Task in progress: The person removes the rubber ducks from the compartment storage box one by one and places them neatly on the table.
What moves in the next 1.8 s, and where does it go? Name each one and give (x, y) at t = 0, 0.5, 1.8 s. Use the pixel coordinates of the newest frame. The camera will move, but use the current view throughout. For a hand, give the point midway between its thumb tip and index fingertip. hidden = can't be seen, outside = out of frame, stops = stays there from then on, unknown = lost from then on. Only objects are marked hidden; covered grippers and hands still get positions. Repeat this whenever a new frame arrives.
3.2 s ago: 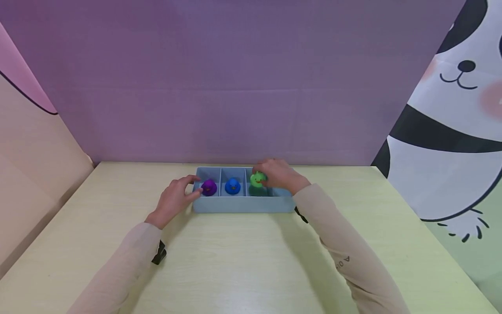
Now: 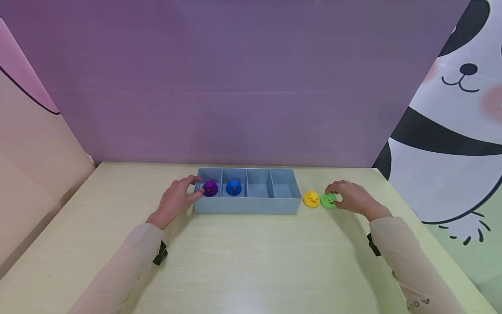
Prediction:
right hand: (337, 199) (337, 198) (311, 181)

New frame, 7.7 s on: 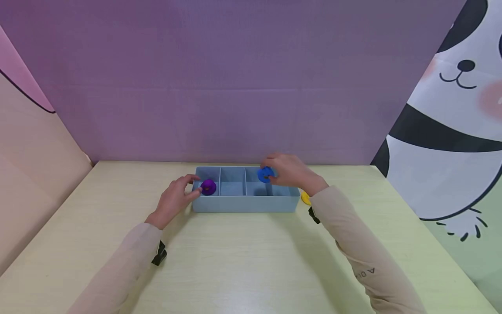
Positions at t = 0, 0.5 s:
blue rubber duck: (266, 174) (288, 173)
right hand: (274, 175) (297, 175)

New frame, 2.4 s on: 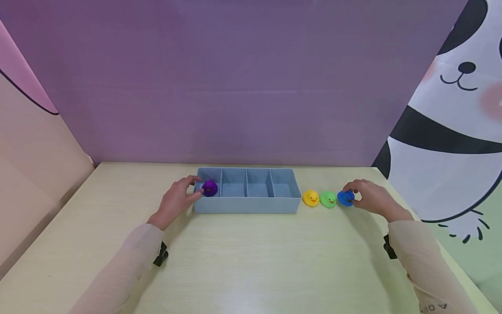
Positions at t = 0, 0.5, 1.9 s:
right hand: (353, 197) (353, 200) (346, 190)

